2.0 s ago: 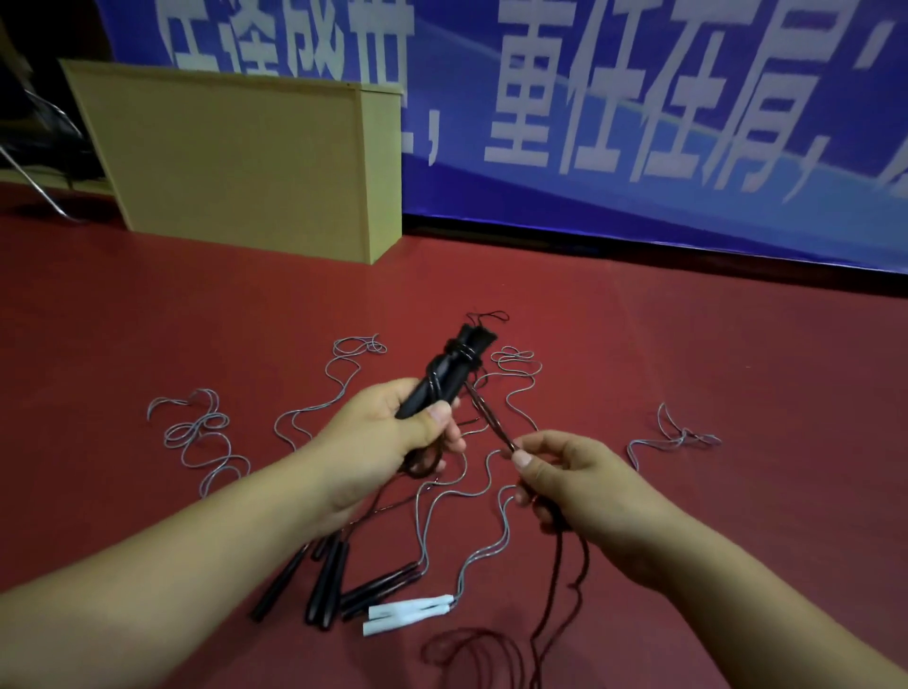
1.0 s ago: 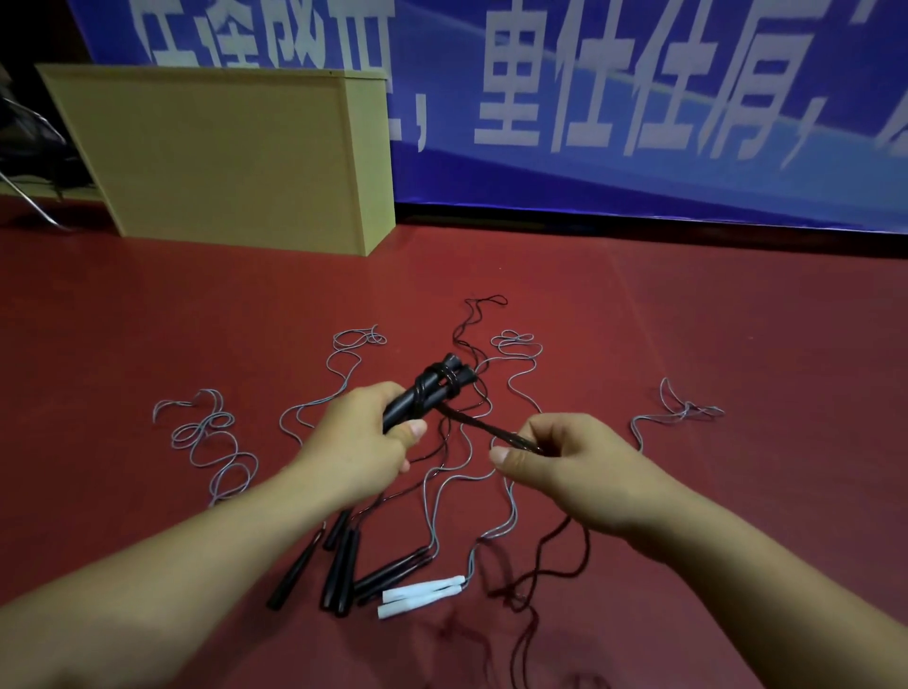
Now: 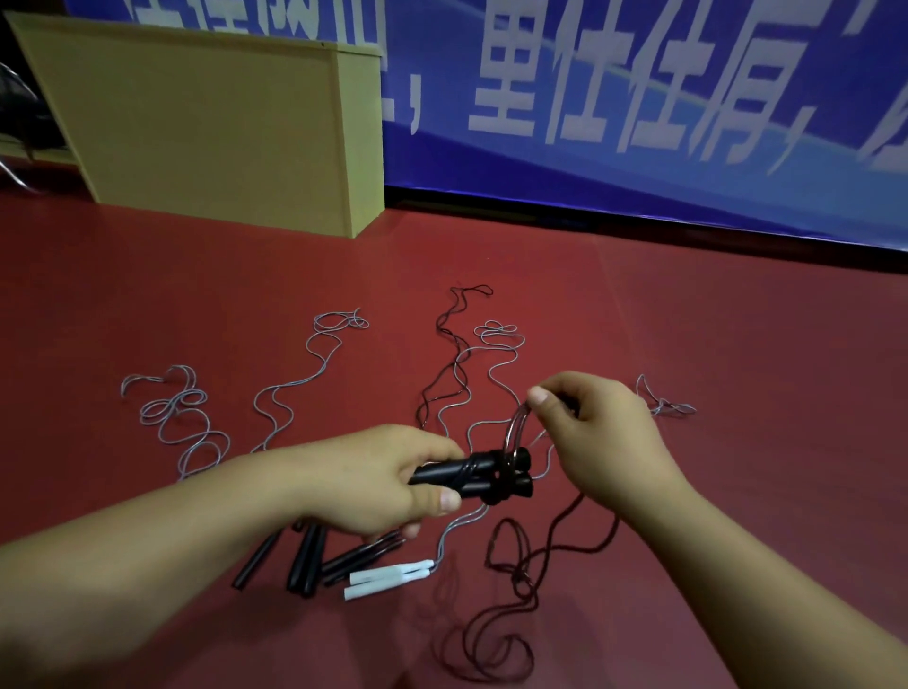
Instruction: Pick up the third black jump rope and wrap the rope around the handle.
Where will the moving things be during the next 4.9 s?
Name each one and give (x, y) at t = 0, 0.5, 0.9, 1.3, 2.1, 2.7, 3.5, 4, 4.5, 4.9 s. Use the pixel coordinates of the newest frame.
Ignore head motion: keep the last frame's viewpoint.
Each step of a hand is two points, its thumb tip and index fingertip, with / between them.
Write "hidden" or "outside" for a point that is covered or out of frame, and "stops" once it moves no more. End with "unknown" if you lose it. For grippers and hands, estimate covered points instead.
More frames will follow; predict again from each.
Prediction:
black jump rope: (475, 476) (504, 500) (467, 386) (410, 354) (427, 441) (455, 531) (450, 376) (380, 359) (396, 401) (475, 490)
left hand: (460, 493)/(463, 492) (490, 521)/(496, 523) (464, 409)/(458, 425) (412, 371)/(417, 384) (419, 455)/(407, 465) (435, 545)/(421, 548) (448, 394)/(442, 417) (380, 375)/(369, 386) (383, 416)/(376, 429) (454, 503)/(441, 499)
right hand: (535, 386)/(536, 412) (512, 408)/(522, 420) (500, 409)/(491, 444) (477, 433)/(491, 453) (481, 408)/(479, 416) (471, 441)/(478, 420) (483, 429)/(473, 424) (475, 442)/(494, 467) (492, 400)/(490, 416) (523, 374)/(518, 389)

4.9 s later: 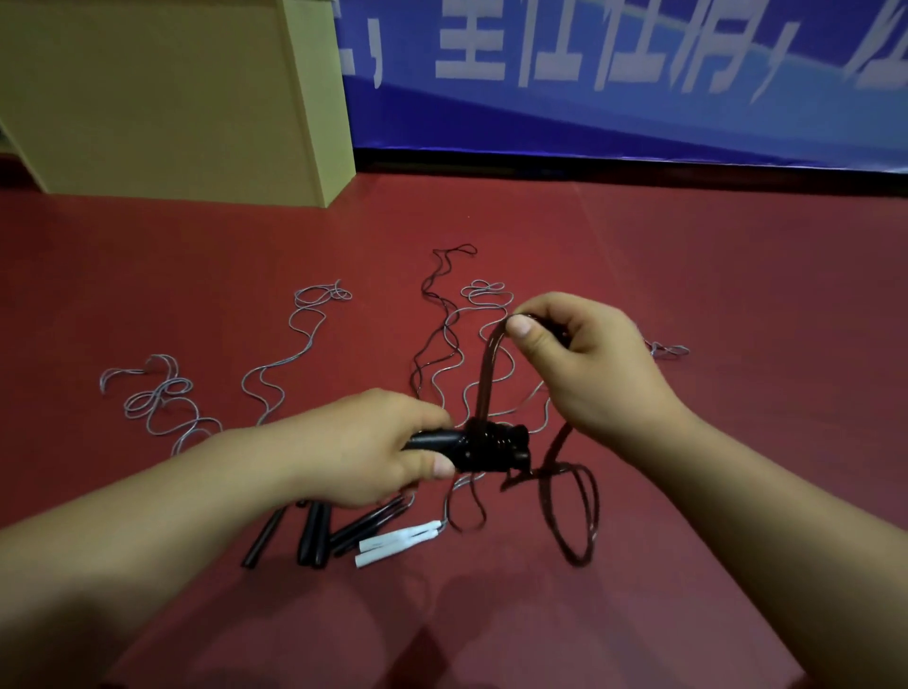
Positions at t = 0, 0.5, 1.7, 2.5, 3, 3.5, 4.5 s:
black jump rope: (471, 448) (517, 438) (378, 267) (379, 324) (444, 419) (483, 455) (389, 294)
left hand: (451, 463)/(436, 461) (500, 461)/(484, 466) (373, 293)/(381, 301) (369, 342)/(369, 342) (421, 429)/(425, 427) (452, 461)/(460, 468) (381, 327)/(389, 348)
right hand: (512, 321)/(507, 338) (518, 325)/(533, 350) (476, 382)/(494, 398) (463, 385)/(472, 403) (479, 354)/(474, 360) (479, 367)/(517, 382) (469, 465)/(446, 446)

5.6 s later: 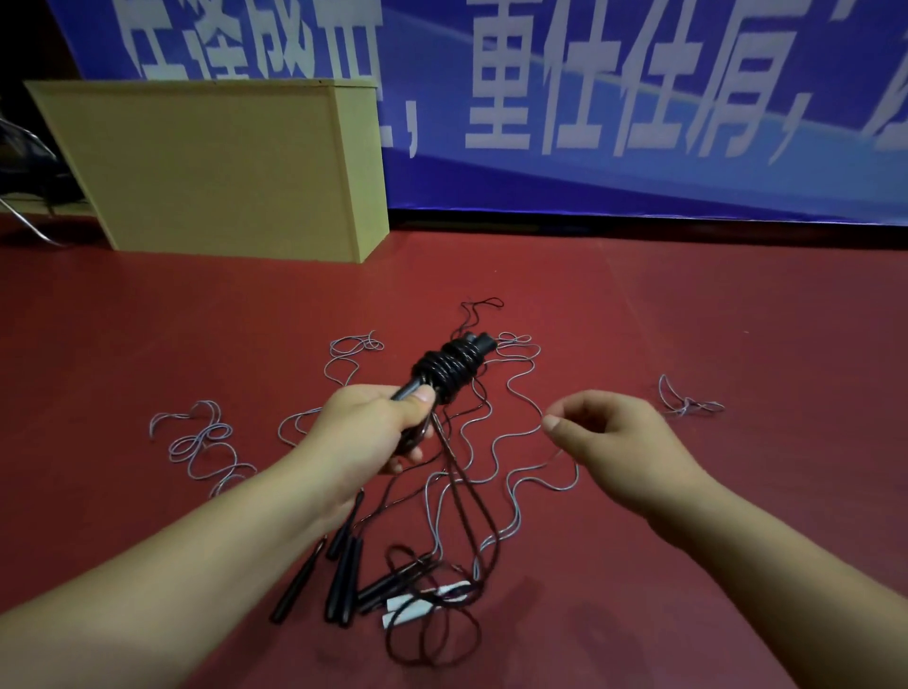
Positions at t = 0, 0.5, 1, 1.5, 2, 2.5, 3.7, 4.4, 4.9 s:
black jump rope: (443, 374) (467, 382) (455, 392) (465, 437) (499, 533) (511, 567) (494, 486) (472, 571) (529, 491)
left hand: (428, 394)/(433, 418) (451, 398)/(458, 424) (430, 407)/(413, 435) (448, 447)/(422, 457) (472, 534)/(458, 527) (475, 565)/(467, 564) (462, 499)/(454, 515) (442, 569)/(419, 578) (483, 513)/(466, 524)
right hand: (545, 420)/(546, 431) (488, 450)/(484, 458) (479, 450)/(491, 475) (488, 470)/(479, 461) (480, 487)/(514, 478) (518, 491)/(550, 480) (515, 428)/(529, 440) (511, 455)/(532, 458) (512, 458)/(530, 452)

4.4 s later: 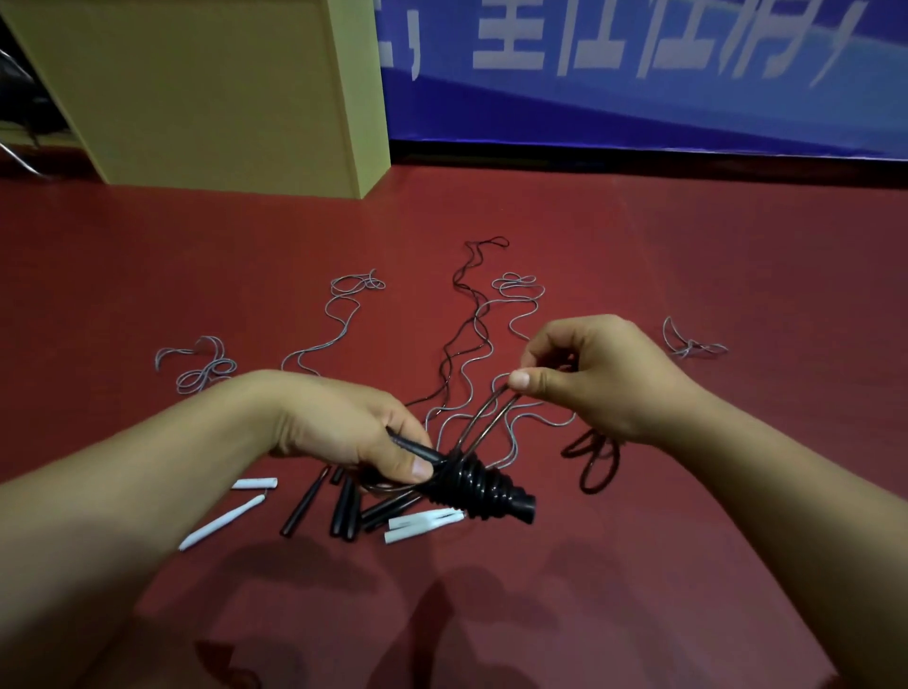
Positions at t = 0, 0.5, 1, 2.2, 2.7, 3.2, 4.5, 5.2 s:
black jump rope: (463, 483) (521, 411) (456, 314) (437, 325) (475, 385) (530, 449) (435, 248) (367, 261)
left hand: (433, 481)/(411, 489) (474, 427)/(458, 440) (440, 330)/(421, 361) (424, 329)/(399, 339) (462, 381)/(444, 383) (505, 433)/(504, 438) (408, 281)/(441, 282) (350, 290)/(363, 283)
right hand: (506, 376)/(526, 380) (507, 380)/(525, 375) (466, 403)/(459, 402) (477, 406)/(500, 418) (508, 353)/(491, 365) (525, 352)/(550, 333) (495, 388)/(463, 382) (525, 369)/(538, 373)

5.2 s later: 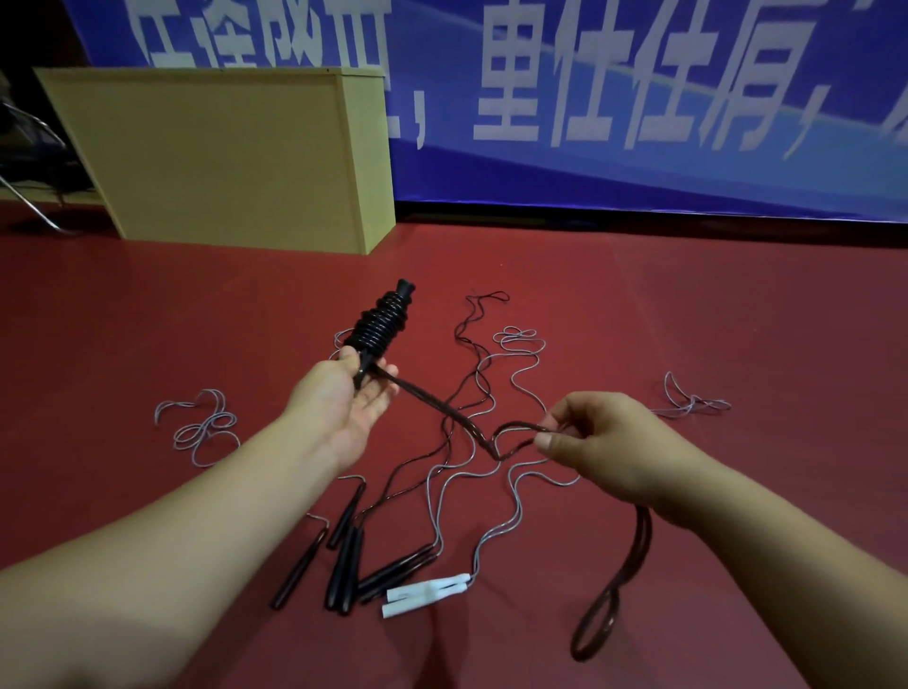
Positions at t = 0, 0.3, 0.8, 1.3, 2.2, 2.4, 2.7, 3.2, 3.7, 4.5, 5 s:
black jump rope: (376, 330) (345, 335) (347, 340) (390, 331) (474, 354) (470, 360) (475, 371) (476, 420) (480, 433) (522, 538) (593, 476)
left hand: (358, 356)/(371, 350) (327, 358)/(345, 355) (322, 358)/(329, 363) (361, 350)/(373, 356) (437, 358)/(439, 378) (439, 355)/(431, 378) (445, 363)/(431, 376) (457, 406)/(437, 414) (465, 427)/(446, 422) (496, 498)/(496, 508) (528, 443)/(531, 457)
right hand: (532, 438)/(545, 443) (535, 421)/(538, 464) (592, 409)/(562, 420) (547, 415)/(533, 430) (472, 428)/(454, 432) (470, 429)/(452, 437) (464, 428)/(477, 463) (527, 448)/(521, 436) (522, 435)/(537, 446) (525, 440)/(549, 425) (557, 407)/(572, 413)

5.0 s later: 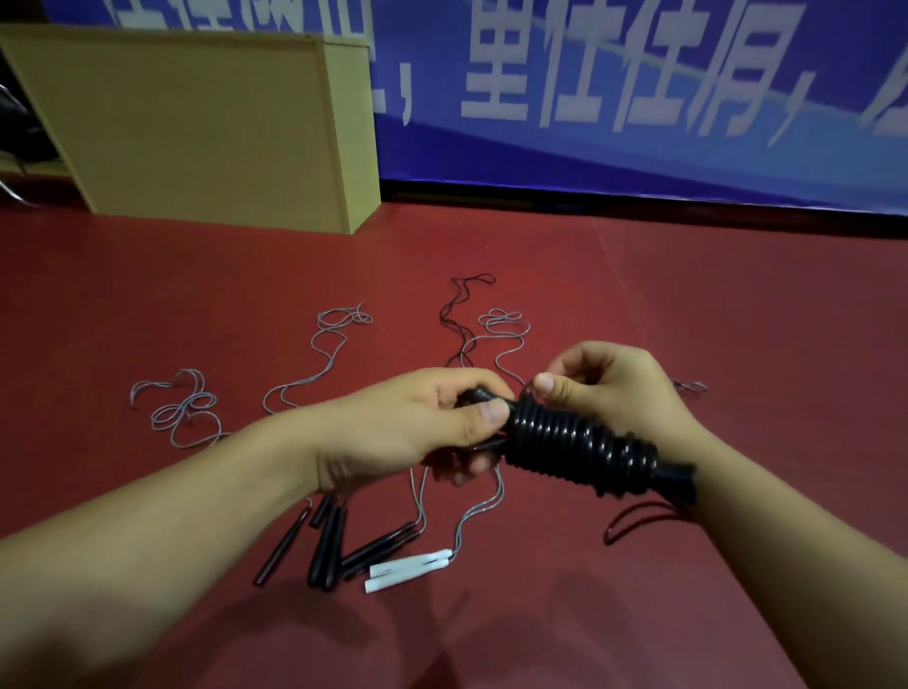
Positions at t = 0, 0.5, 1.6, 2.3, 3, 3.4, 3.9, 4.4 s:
black jump rope: (570, 449) (470, 317) (435, 366) (399, 421) (469, 483) (530, 510) (574, 494) (480, 327)
left hand: (507, 415)/(510, 429) (426, 313)/(438, 334) (407, 355)/(395, 374) (386, 400)/(369, 413) (445, 451)/(433, 463) (499, 467)/(479, 482) (516, 441)/(514, 460) (434, 326)/(455, 338)
right hand: (537, 383)/(552, 389) (473, 419)/(475, 432) (465, 434)/(456, 437) (480, 434)/(495, 460) (553, 373)/(545, 385) (555, 363)/(551, 369) (536, 386)/(540, 389) (479, 418)/(499, 453)

